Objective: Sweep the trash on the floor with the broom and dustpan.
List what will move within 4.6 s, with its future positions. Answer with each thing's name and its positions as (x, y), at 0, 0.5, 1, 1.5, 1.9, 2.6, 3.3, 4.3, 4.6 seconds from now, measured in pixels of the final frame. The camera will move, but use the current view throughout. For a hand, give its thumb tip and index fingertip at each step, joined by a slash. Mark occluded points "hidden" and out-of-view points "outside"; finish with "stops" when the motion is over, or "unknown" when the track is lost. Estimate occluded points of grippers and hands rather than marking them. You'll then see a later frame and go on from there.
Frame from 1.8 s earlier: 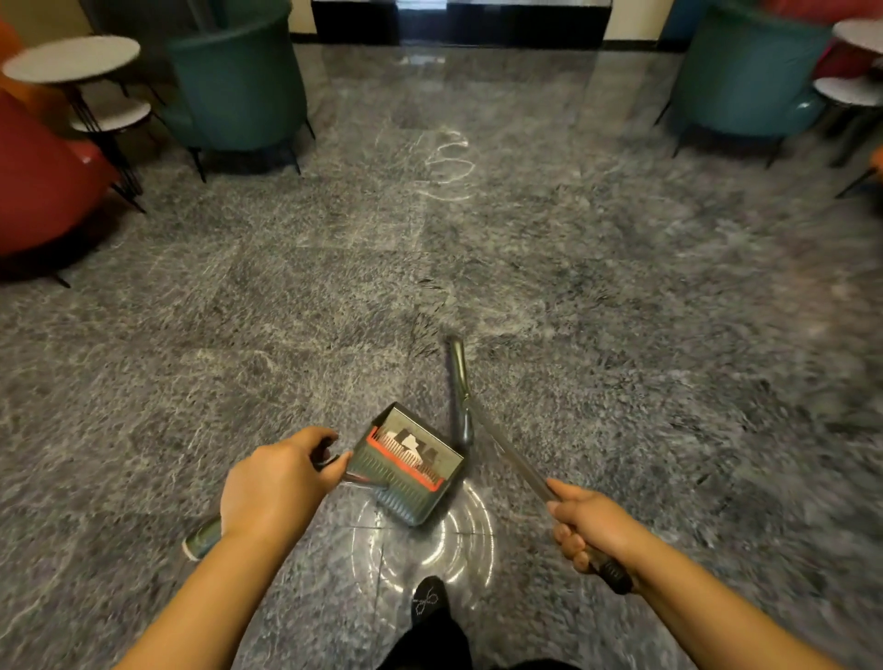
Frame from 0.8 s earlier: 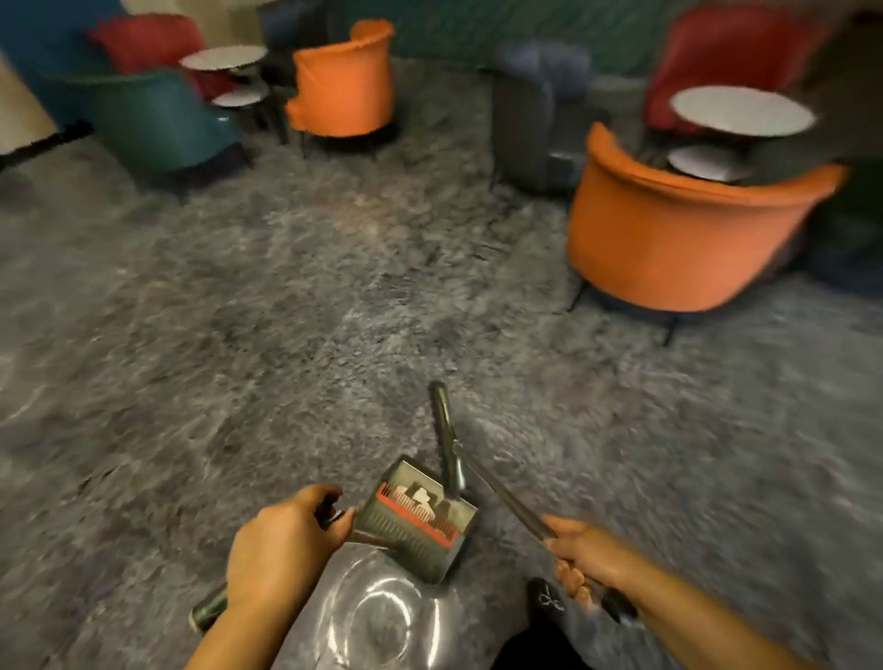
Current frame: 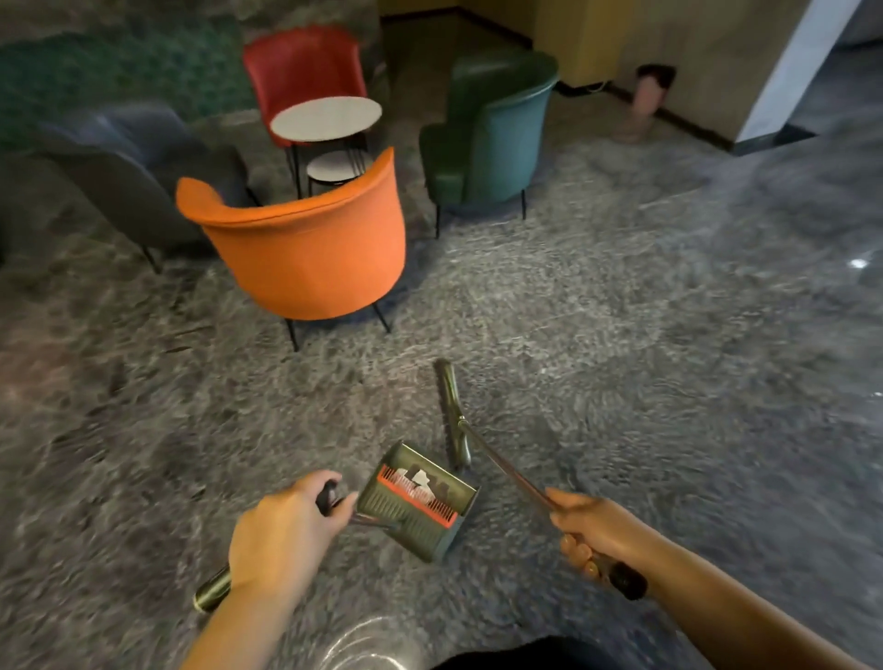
green long-handled dustpan with orange comb: (414, 508) (526, 336) (592, 216) (637, 130) (637, 87) (656, 41) (673, 11) outside outside
broom with metal handle: (499, 460) (584, 334) (635, 220) (673, 132) (665, 91) (675, 53) (690, 18) outside outside
pile of white paper scraps: (415, 483) (529, 322) (597, 208) (640, 124) (639, 82) (658, 38) (674, 8) outside outside
left hand: (365, 491)/(344, 474) (485, 321)/(473, 308) (574, 192)/(565, 187) (613, 116)/(604, 113) (620, 77)/(614, 73) (643, 33)/(641, 28) (671, 2)/(667, 0) outside outside
right hand: (558, 511)/(542, 485) (623, 375)/(610, 370) (661, 243)/(653, 238) (687, 152)/(686, 144) (678, 109)/(677, 99) (687, 58)/(684, 64) (697, 25)/(693, 29) outside outside

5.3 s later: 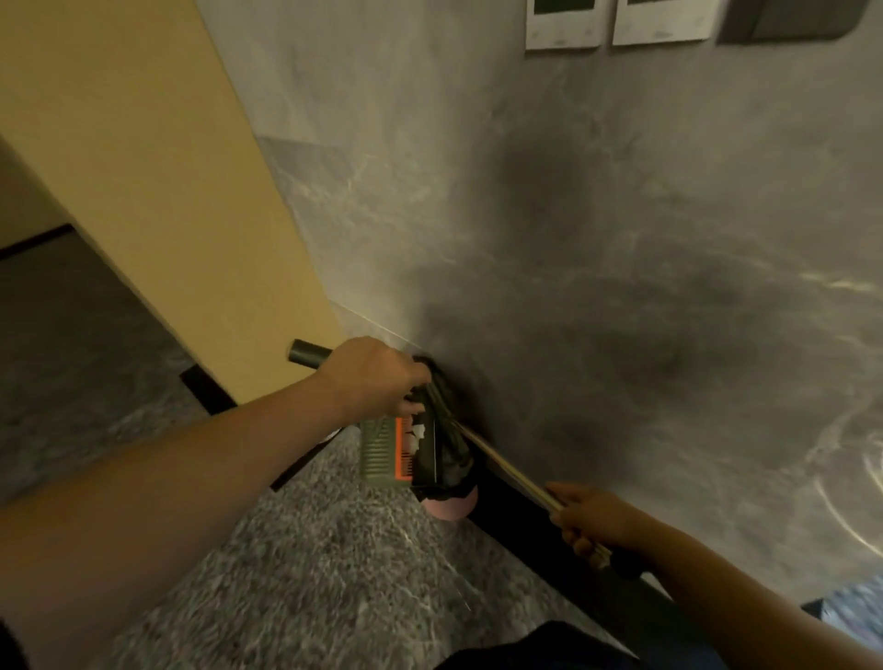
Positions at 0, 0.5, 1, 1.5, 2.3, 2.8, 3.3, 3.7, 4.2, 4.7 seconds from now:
green long-handled dustpan with orange comb: (393, 448) (449, 436) (484, 437) (512, 424) (530, 407) (532, 407) (487, 442) (425, 625) outside outside
broom with metal handle: (497, 459) (535, 463) (558, 460) (585, 453) (595, 453) (588, 453) (573, 455) (543, 546) (606, 668) (637, 647)
pile of white paper scraps: (415, 434) (475, 426) (508, 426) (540, 423) (569, 433) (497, 450) (465, 457) (447, 461) stops
left hand: (421, 402)/(414, 376) (471, 399)/(467, 366) (506, 409)/(501, 383) (530, 387)/(518, 362) (556, 359)/(540, 337) (537, 356)/(521, 334) (470, 368)/(441, 347) (423, 480)/(383, 466) (458, 591)/(418, 578) (502, 559)/(475, 548)
right hand: (558, 518)/(538, 486) (585, 514)/(572, 485) (604, 506)/(590, 503) (617, 501)/(607, 498) (642, 499)/(618, 492) (641, 499)/(616, 489) (632, 508)/(602, 492) (611, 632)/(590, 602) outside outside

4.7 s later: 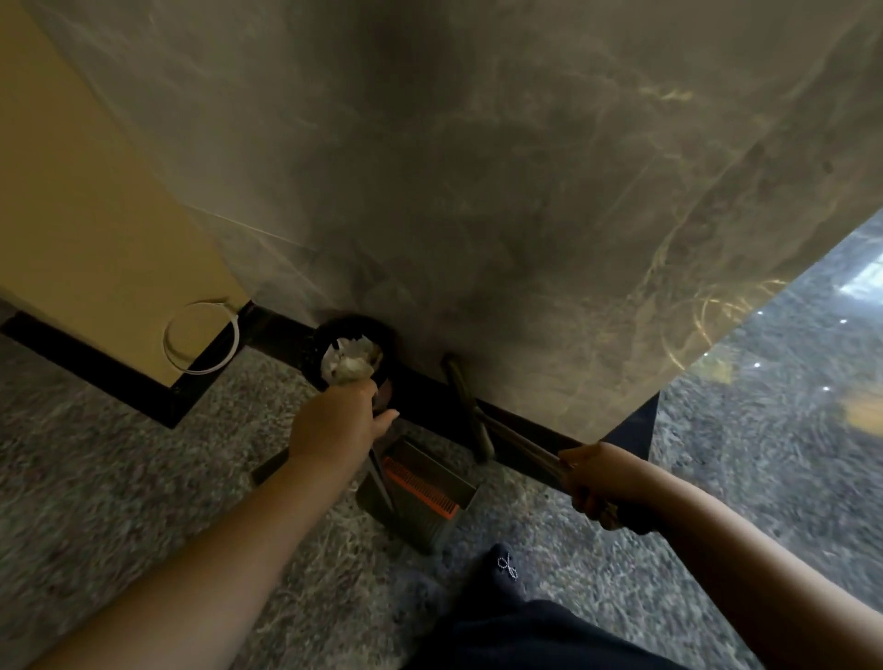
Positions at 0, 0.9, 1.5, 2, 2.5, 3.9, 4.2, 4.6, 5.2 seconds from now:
green long-handled dustpan with orange comb: (415, 495) (448, 371) (461, 361) (471, 360) (477, 363) (476, 358) (478, 355) (485, 355) (488, 361)
broom with metal handle: (516, 441) (529, 400) (522, 370) (527, 357) (545, 348) (520, 310) (524, 302) (533, 302) (552, 299)
left hand: (396, 400)/(371, 397) (433, 340)/(424, 325) (447, 347)/(439, 330) (457, 348)/(450, 332) (464, 336)/(454, 320) (462, 343)/(455, 329) (464, 347)/(457, 330) (467, 358)/(457, 342) (473, 359)/(462, 344)
right hand: (564, 474)/(559, 478) (568, 431)/(558, 433) (538, 377)/(533, 392) (541, 353)/(542, 356) (564, 340)/(569, 333) (541, 270)/(549, 267) (553, 259)/(557, 255) (560, 269)/(568, 264) (585, 260)/(594, 254)

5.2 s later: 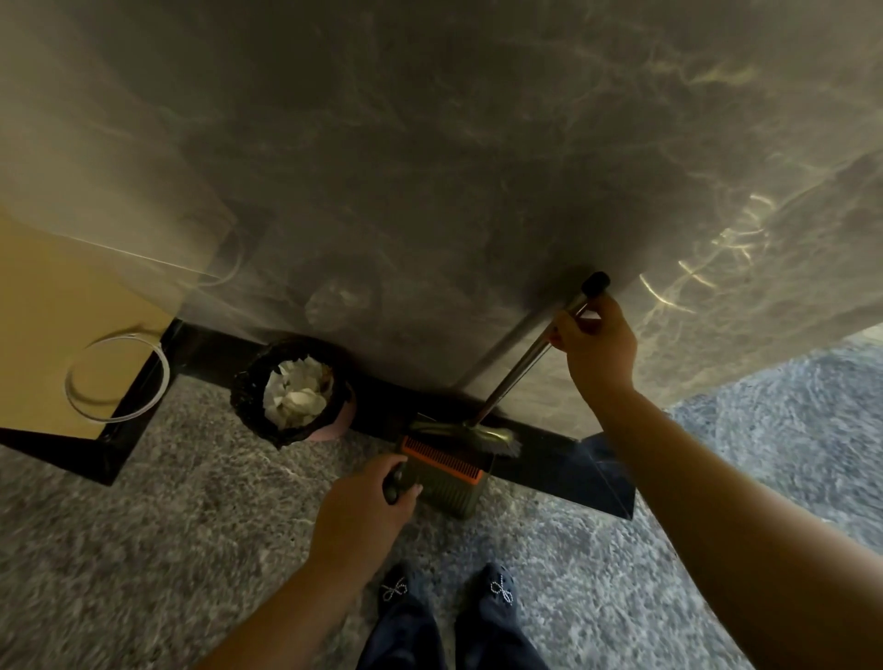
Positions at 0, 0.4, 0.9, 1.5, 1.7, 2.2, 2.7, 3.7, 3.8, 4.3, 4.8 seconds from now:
green long-handled dustpan with orange comb: (441, 474) (447, 474) (458, 472) (466, 473) (467, 474) (471, 473) (474, 481) (416, 517) (407, 512) (434, 475) (454, 458)
broom with metal handle: (521, 366) (527, 358) (528, 370) (551, 377) (559, 378) (567, 380) (614, 395) (629, 390) (630, 383) (558, 416) (547, 411)
left hand: (419, 478)/(403, 448) (426, 485)/(411, 457) (435, 488)/(417, 463) (437, 490)/(419, 466) (437, 490)/(419, 465) (438, 490)/(420, 465) (442, 487)/(426, 464) (355, 493)/(340, 460) (353, 490)/(338, 450) (383, 461)/(369, 438) (428, 446)/(410, 421)
right hand: (564, 308)/(576, 297) (572, 297)/(586, 292) (563, 324)/(576, 319) (598, 336)/(613, 333) (608, 342)/(626, 338) (620, 348)/(640, 345) (677, 344)/(683, 348) (714, 300)/(717, 290) (708, 281)/(713, 269) (600, 346)/(612, 333) (578, 341)/(592, 329)

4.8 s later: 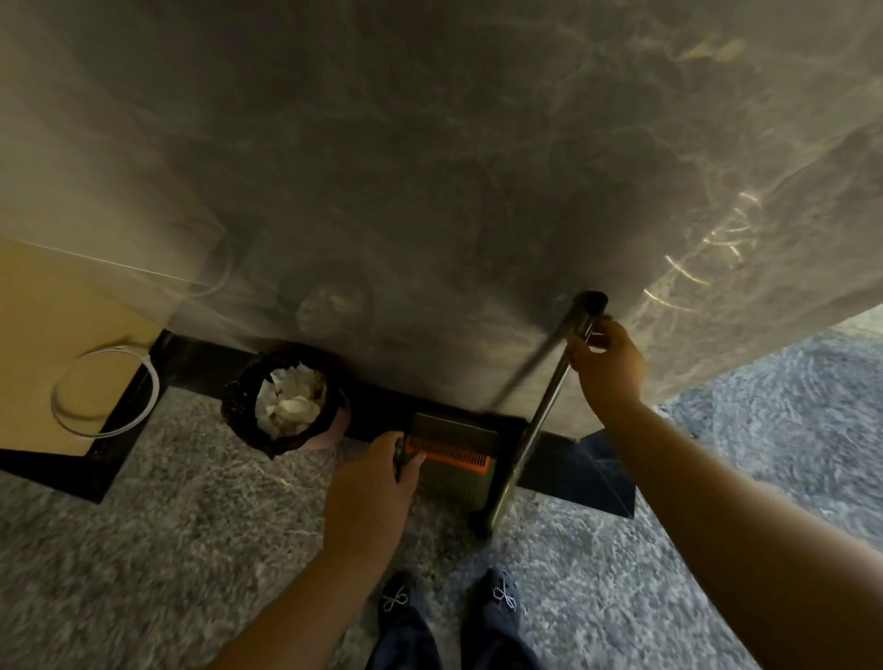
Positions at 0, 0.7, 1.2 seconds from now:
left hand: (422, 448)/(403, 423) (444, 450)/(423, 417) (442, 454)/(423, 418)

